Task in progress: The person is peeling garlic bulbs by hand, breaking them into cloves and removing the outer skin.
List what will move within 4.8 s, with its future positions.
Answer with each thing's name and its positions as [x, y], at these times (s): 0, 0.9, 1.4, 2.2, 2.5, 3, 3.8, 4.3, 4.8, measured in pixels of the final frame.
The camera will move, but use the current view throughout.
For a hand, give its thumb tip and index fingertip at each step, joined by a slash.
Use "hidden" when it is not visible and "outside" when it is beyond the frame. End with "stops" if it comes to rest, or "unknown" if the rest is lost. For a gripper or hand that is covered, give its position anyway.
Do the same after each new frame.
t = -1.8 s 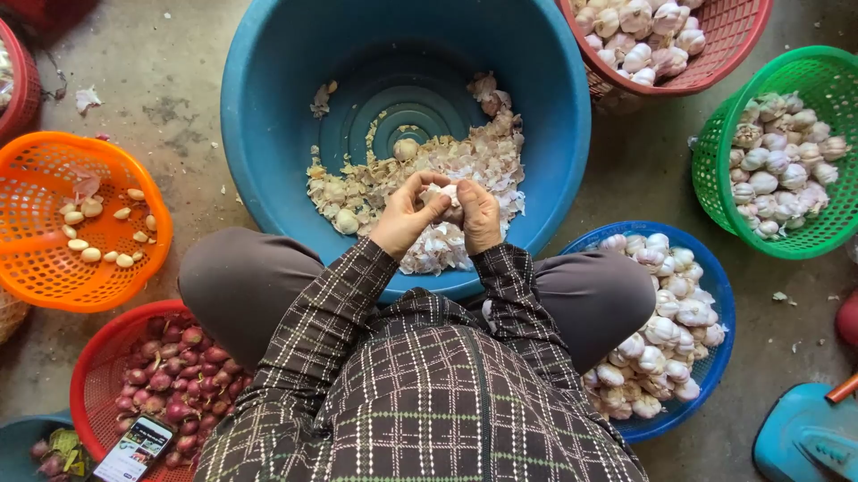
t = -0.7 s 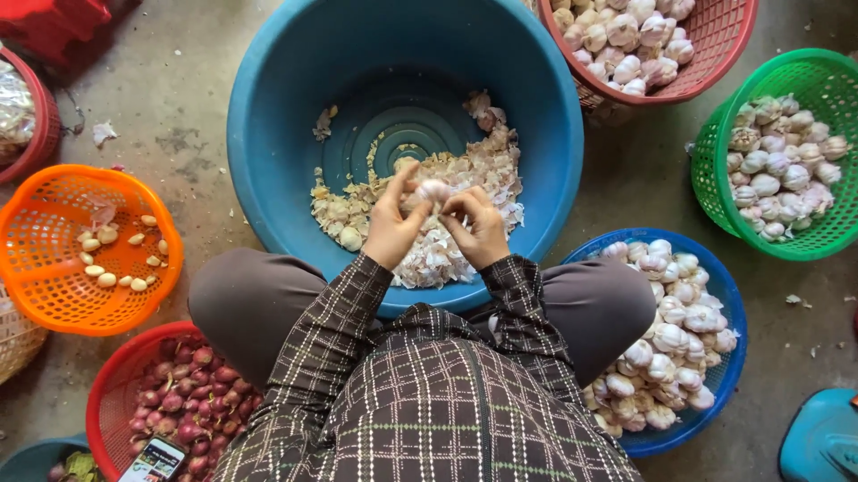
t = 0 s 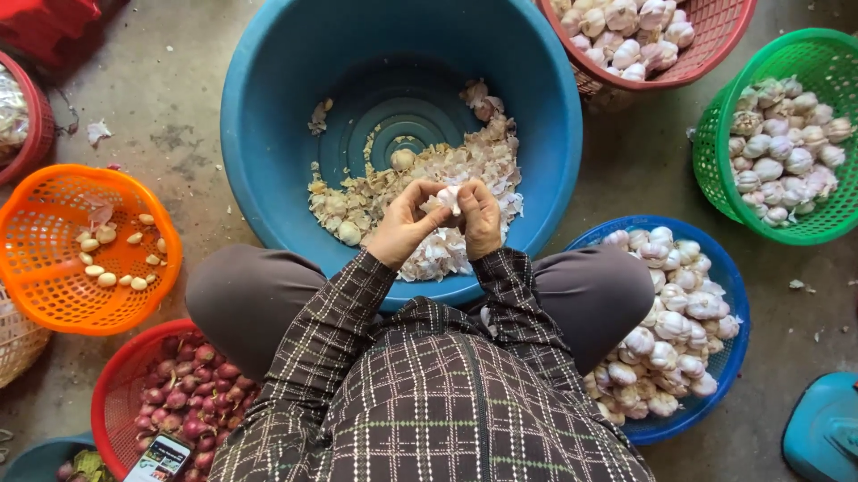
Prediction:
pinkish-white garlic bulb: [446, 201] [466, 211] [443, 190] [454, 196] [455, 195] [434, 197] hidden hidden hidden
round white garlic bulb: [349, 233] [349, 233] [349, 233] [349, 233] [349, 233] [349, 233] [390, 208] [416, 193] [362, 157]
left hand: [450, 209]/[447, 184] [462, 223]/[460, 192] [442, 198]/[433, 168] [447, 197]/[453, 165] [445, 197]/[452, 172] [434, 194]/[435, 171] [389, 214]/[374, 219] [403, 200]/[419, 191] [412, 212]/[421, 144]
right hand: [466, 187]/[459, 200] [491, 180]/[479, 201] [453, 198]/[446, 194] [476, 179]/[473, 189] [469, 179]/[468, 185] [420, 228]/[436, 174] [502, 167]/[502, 147] [430, 204]/[431, 162] [434, 198]/[427, 164]

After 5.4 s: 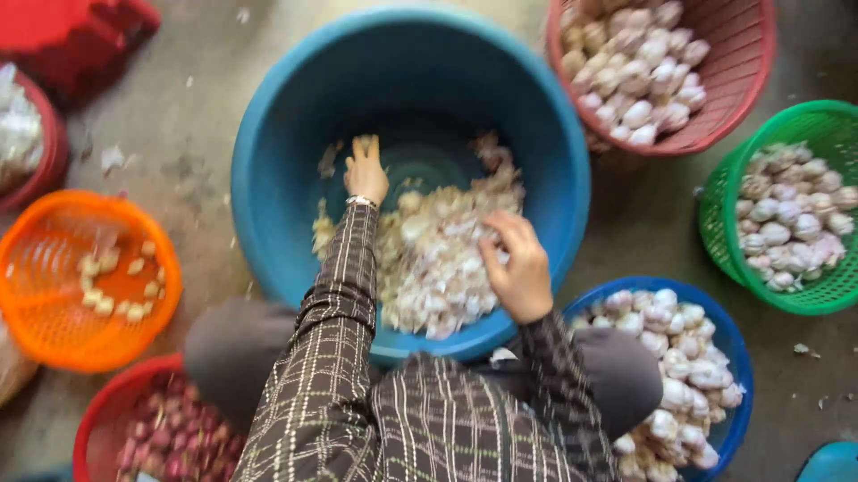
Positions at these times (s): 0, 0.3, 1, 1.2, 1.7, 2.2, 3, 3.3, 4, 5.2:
round white garlic bulb: [365, 143] [382, 177] [457, 261] [451, 255] [457, 262] [468, 275] [454, 241] [455, 241] [437, 248] [446, 246]
left hand: [385, 171]/[373, 140] [389, 192]/[376, 161] [459, 269]/[449, 241] [439, 261]/[436, 262] [448, 251]/[461, 213] [457, 265]/[467, 216] [439, 230]/[444, 211] [443, 228]/[448, 192] [421, 208]/[445, 223] [453, 240]/[455, 217]
right hand: [482, 240]/[482, 218] [480, 259]/[480, 238] [474, 249]/[459, 226] [455, 267]/[458, 224] [496, 233]/[471, 219] [467, 234]/[456, 244] [470, 234]/[460, 225] [450, 245]/[459, 202] [458, 235]/[450, 215] [459, 251]/[458, 236]

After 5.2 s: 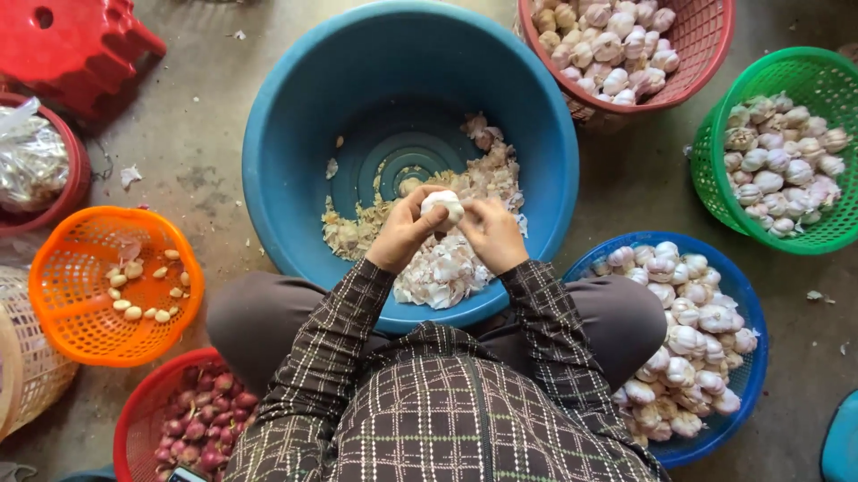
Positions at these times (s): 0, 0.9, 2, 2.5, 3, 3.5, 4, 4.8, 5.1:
round white garlic bulb: [441, 209] [460, 217] [458, 231] [467, 223] [457, 223] [477, 212] [467, 217] [458, 222] [455, 218]
left hand: [449, 206]/[451, 188] [442, 219]/[452, 216] [446, 234]/[446, 236] [452, 230]/[459, 222] [442, 231]/[449, 235] [460, 232]/[473, 232] [460, 229]/[461, 232] [447, 233]/[455, 241] [458, 229]/[454, 238]
right hand: [459, 223]/[457, 208] [475, 194]/[451, 184] [460, 206]/[440, 215] [473, 200]/[455, 203] [454, 197]/[444, 206] [493, 180]/[463, 194] [475, 189]/[453, 201] [465, 197]/[451, 211] [462, 196]/[447, 209]

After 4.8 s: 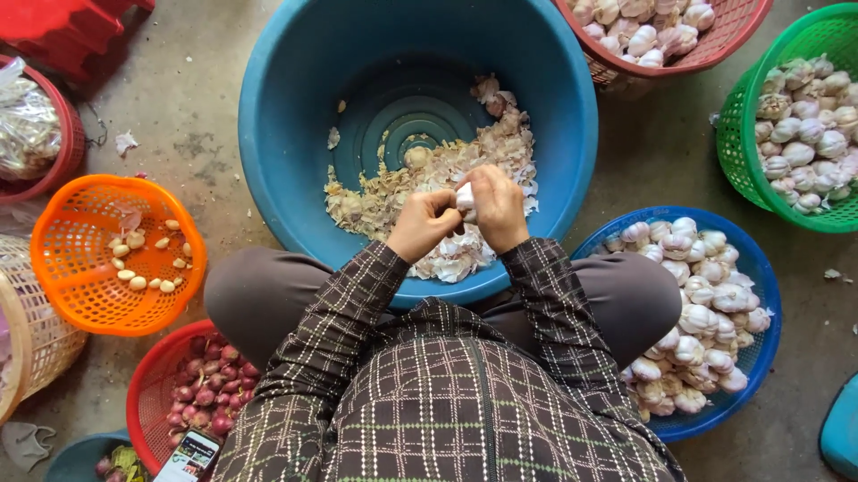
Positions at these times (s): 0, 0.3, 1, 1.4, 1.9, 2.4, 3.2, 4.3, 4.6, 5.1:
left hand: [456, 210]/[464, 218] [467, 207]/[463, 215] [449, 211]/[460, 216] [461, 205]/[460, 215] [466, 206]/[461, 224] [453, 206]/[459, 213] [449, 188]/[453, 209] [426, 237]/[419, 232] [419, 242]/[420, 229] [418, 254]/[420, 234]
right hand: [476, 173]/[461, 187] [473, 171]/[457, 185] [471, 169]/[453, 185] [477, 165]/[456, 182] [474, 171]/[455, 192] [474, 169]/[457, 184] [479, 163]/[456, 176] [686, 344]/[692, 350] [689, 199]/[705, 195] [743, 225]/[750, 206]

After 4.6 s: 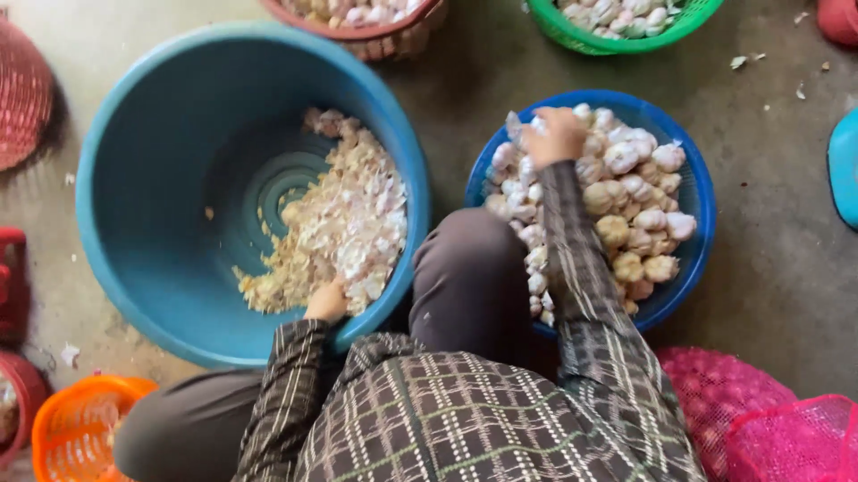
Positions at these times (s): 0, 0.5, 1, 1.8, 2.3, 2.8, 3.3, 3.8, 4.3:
creamy white garlic bulb: hidden hidden [356, 300] [272, 257] [284, 267] [290, 241] [261, 264] [263, 276] [263, 281]
left hand: [348, 298]/[345, 285] [348, 311]/[342, 293] [348, 272]/[336, 260] [258, 268]/[272, 243] [269, 258]/[287, 253] [280, 284]/[268, 271] [248, 278]/[243, 241] [222, 281]/[231, 242] [216, 284]/[234, 248]
right hand: [524, 124]/[535, 112] [588, 114]/[583, 93] [650, 125]/[642, 119] [640, 138]/[637, 126] [284, 298]/[252, 255] [292, 227]/[281, 227] [284, 269]/[266, 238] [270, 268]/[266, 252] [274, 271]/[272, 256]

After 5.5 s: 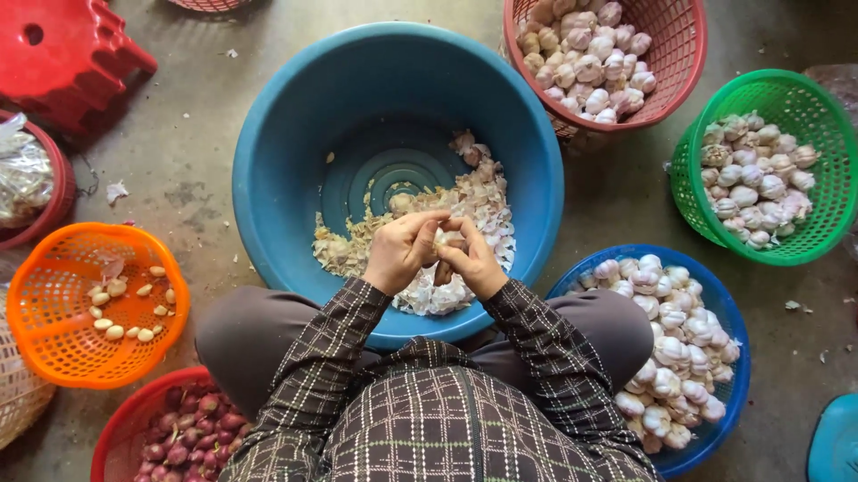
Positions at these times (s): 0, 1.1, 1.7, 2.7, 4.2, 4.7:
creamy white garlic bulb: [441, 237] [436, 235] [444, 222] [437, 222] [426, 215] [553, 135]
left hand: [434, 222]/[451, 213] [412, 211]/[431, 195] [433, 225]/[438, 202] [426, 213]/[424, 203] [414, 199]/[422, 194] [393, 286]/[390, 277]
right hand: [442, 247]/[441, 228] [455, 218]/[445, 224] [454, 222]/[445, 208] [449, 220]/[444, 214] [421, 258]/[444, 195] [552, 167]/[600, 146]

